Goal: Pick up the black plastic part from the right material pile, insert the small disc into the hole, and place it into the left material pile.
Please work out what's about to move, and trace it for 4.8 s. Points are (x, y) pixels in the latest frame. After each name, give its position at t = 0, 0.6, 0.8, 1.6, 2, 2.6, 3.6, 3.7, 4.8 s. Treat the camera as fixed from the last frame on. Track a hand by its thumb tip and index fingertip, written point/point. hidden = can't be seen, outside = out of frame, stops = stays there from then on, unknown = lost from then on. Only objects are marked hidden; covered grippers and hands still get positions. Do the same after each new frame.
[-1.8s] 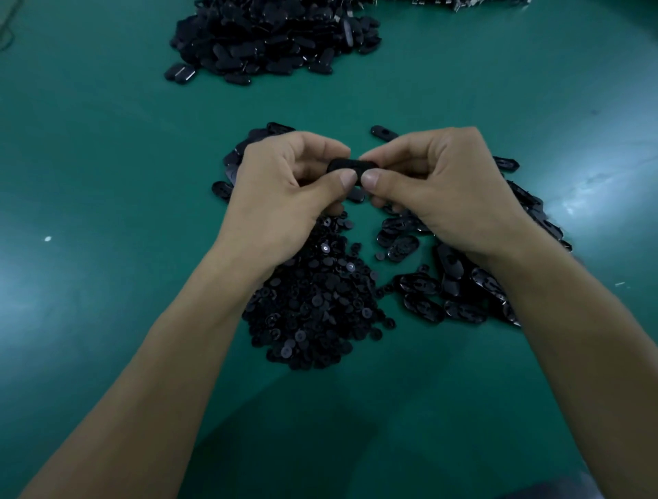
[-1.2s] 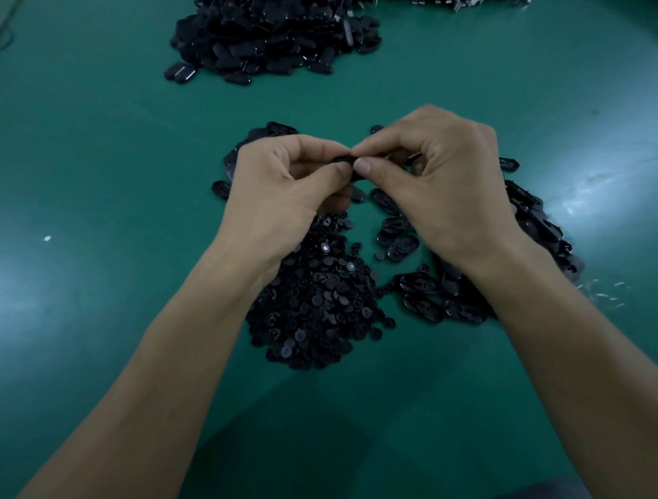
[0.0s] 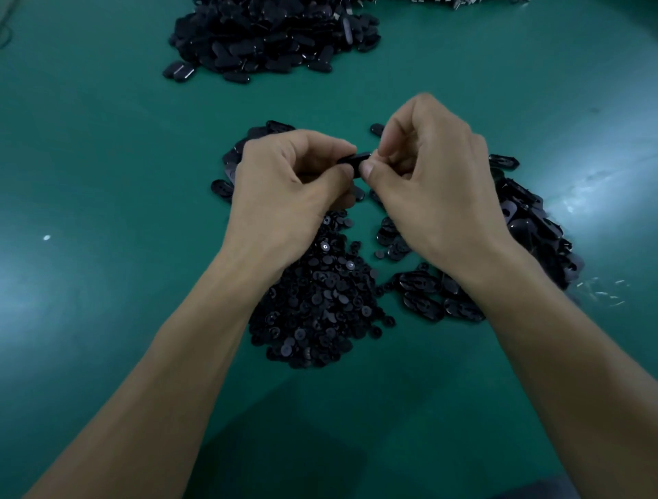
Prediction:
small black disc: hidden hidden hidden (387, 148) (381, 152) (365, 157) hidden hidden hidden
left hand: (346, 172)/(355, 158) (345, 162)/(352, 150) (344, 159)/(351, 144) (335, 160)/(343, 147) (340, 158)/(348, 145) (346, 160)/(354, 145) (348, 165)/(353, 151) (348, 170)/(353, 151) (355, 182)/(351, 160)
right hand: (367, 162)/(380, 155) (358, 161)/(379, 152) (363, 151)/(386, 135) (384, 155)/(380, 140) (378, 154)/(379, 144) (369, 154)/(359, 149) (371, 165)/(365, 161) (364, 167)/(366, 159) (360, 178)/(363, 171)

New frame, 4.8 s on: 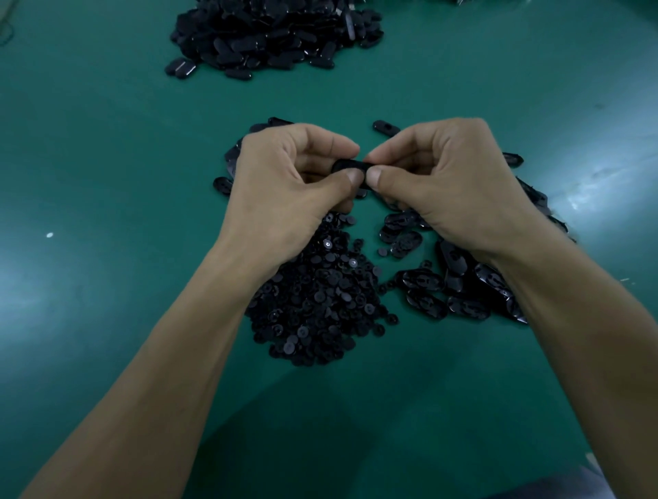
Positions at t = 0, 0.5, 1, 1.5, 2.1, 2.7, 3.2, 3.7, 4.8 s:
black oval plastic part: (355, 170) (336, 181) (280, 174) hidden hidden hidden hidden hidden hidden
black oval plastic part: (405, 244) (405, 244) (392, 220) (380, 196) (362, 172) (347, 164) (343, 172) (350, 173) (358, 171)
small black disc: hidden hidden hidden hidden hidden hidden (375, 189) (369, 172) hidden
left hand: (358, 178)/(354, 157) (333, 178)/(334, 164) (271, 170)/(268, 158) (355, 182)/(359, 181) (346, 168)/(353, 163) (332, 160)/(340, 153) (330, 166)/(338, 156) (335, 173)/(345, 161) (351, 175)/(361, 160)
right hand: (364, 174)/(366, 168) (362, 202)/(358, 180) (396, 242)/(393, 233) (399, 192)/(398, 179) (379, 179)/(383, 170) (359, 242)/(360, 242) (377, 187)/(365, 186) (369, 176)/(366, 162) (368, 165)/(384, 150)

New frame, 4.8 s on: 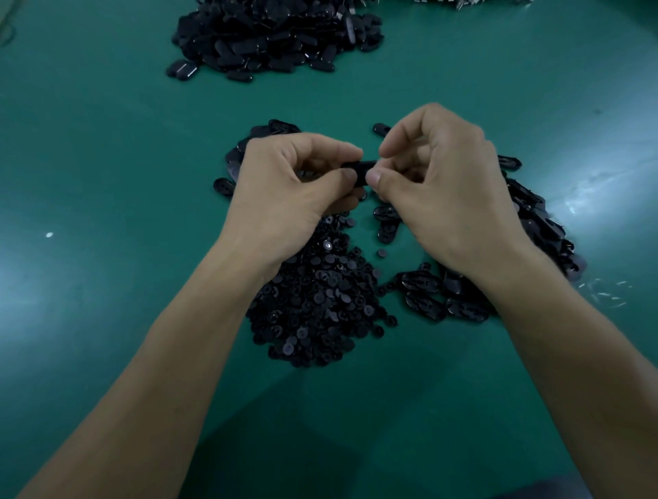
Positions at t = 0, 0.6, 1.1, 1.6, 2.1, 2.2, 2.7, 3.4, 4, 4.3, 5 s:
black oval plastic part: (359, 173) (358, 184) (351, 169) (356, 172) (358, 174) (357, 174) (353, 177) (308, 174) hidden hidden hidden
black oval plastic part: hidden hidden hidden hidden hidden hidden hidden hidden hidden (412, 222) (375, 208)
left hand: (351, 177)/(361, 162) (348, 184)/(364, 172) (354, 177)/(355, 159) (356, 176)/(356, 154) (358, 179)/(354, 159) (357, 180)/(355, 160) (355, 181)/(352, 164) (307, 170)/(306, 156) (275, 172)/(270, 146) (287, 170)/(292, 166) (361, 194)/(364, 186)
right hand: (368, 167)/(384, 152) (372, 179)/(391, 175) (371, 176)/(376, 178) (367, 167)/(367, 150) (364, 182)/(367, 171) (364, 184)/(369, 173) (362, 178)/(364, 175) (374, 230)/(372, 219) (389, 224)/(394, 231) (395, 221)/(407, 208) (379, 208)/(390, 188)

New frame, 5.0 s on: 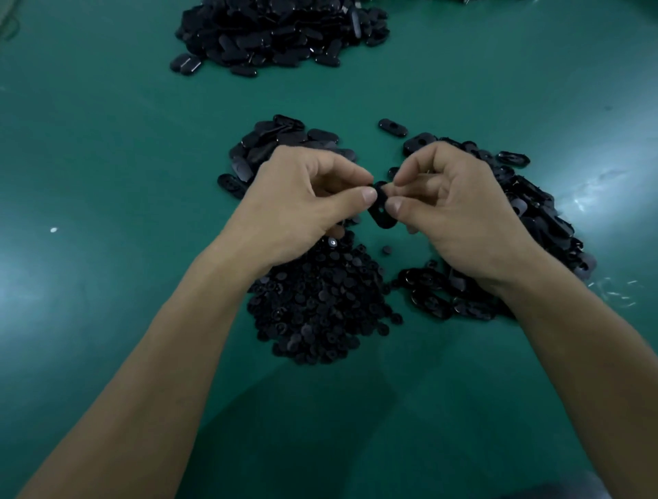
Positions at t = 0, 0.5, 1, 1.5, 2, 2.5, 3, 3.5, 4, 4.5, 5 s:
black oval plastic part: (381, 205) (371, 191) (351, 161) (343, 158) (346, 168) (349, 175) (361, 173) (364, 177) (361, 180) (351, 173) (360, 169)
small black disc: hidden hidden hidden hidden (379, 203) (385, 187) (376, 176) hidden hidden hidden hidden
left hand: (368, 191)/(370, 182) (358, 178)/(357, 175) (335, 159)/(342, 164) (331, 161)/(335, 142) (334, 166)/(341, 154) (335, 179)/(348, 157) (348, 178)/(358, 158) (354, 185)/(365, 164) (364, 193)/(375, 172) (354, 175)/(359, 161) (363, 176)/(358, 159)
right hand: (385, 205)/(397, 184) (378, 195)/(380, 184) (346, 235)/(352, 226) (358, 220)/(360, 225) (383, 200)/(366, 193) (384, 188)/(375, 182) (369, 183)/(376, 170) (373, 174)/(383, 160) (376, 182)/(404, 182) (370, 177)/(383, 167) (368, 178)/(370, 160)

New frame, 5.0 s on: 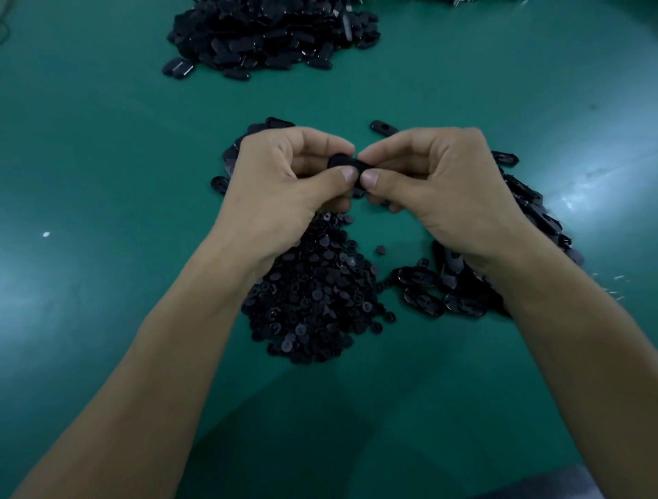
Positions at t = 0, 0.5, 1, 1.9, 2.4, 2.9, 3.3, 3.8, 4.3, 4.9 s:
black oval plastic part: (351, 170) (350, 173) (316, 173) hidden hidden hidden hidden hidden hidden hidden
black oval plastic part: hidden hidden hidden (398, 165) (360, 155) (329, 150) (337, 151) (337, 157) (352, 164) (353, 166)
left hand: (353, 177)/(349, 160) (350, 180)/(352, 161) (315, 173)/(319, 162) (306, 159)/(310, 147) (352, 164)/(357, 158) (318, 142)/(322, 131) (325, 148)/(331, 136) (326, 152)/(325, 137) (339, 168)/(342, 148) (346, 169)/(354, 152)
right hand: (359, 179)/(360, 161) (357, 177)/(360, 170) (391, 175)/(371, 156) (397, 170)/(395, 166) (375, 151)/(374, 150) (357, 214)/(351, 203) (347, 219)/(352, 224) (379, 178)/(374, 166) (367, 168)/(369, 154) (361, 168)/(368, 153)

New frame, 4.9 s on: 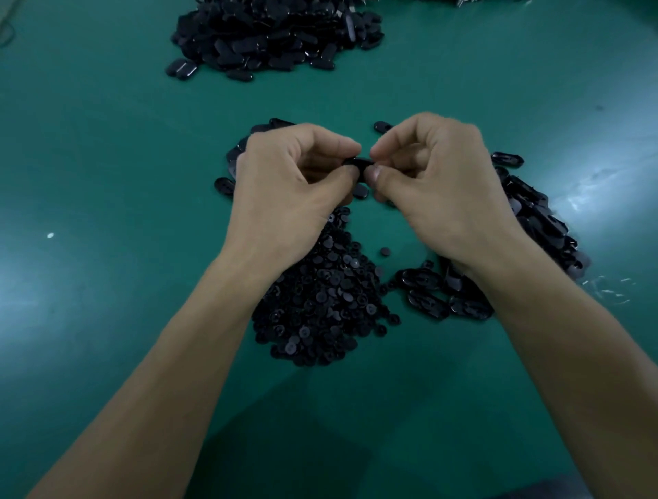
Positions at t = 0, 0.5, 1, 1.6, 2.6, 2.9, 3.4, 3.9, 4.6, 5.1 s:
black oval plastic part: (358, 168) (354, 170) (352, 170) (352, 164) (350, 184) (313, 161) (282, 162) hidden hidden hidden
black oval plastic part: hidden hidden hidden hidden hidden (385, 191) (390, 196) (377, 191) (347, 159) (332, 156)
left hand: (351, 171)/(359, 153) (350, 178)/(367, 155) (355, 177)/(364, 155) (353, 171)/(355, 149) (349, 188)/(341, 165) (308, 167)/(303, 153) (270, 169)/(267, 137) (324, 164)/(327, 147) (335, 159)/(341, 157) (316, 152)/(326, 140)
right hand: (365, 169)/(373, 155) (365, 183)/(396, 163) (370, 179)/(410, 165) (361, 173)/(353, 158) (358, 187)/(359, 184) (394, 189)/(381, 171) (388, 197)/(387, 183) (385, 178)/(371, 180) (373, 188)/(365, 189) (346, 219)/(342, 223)

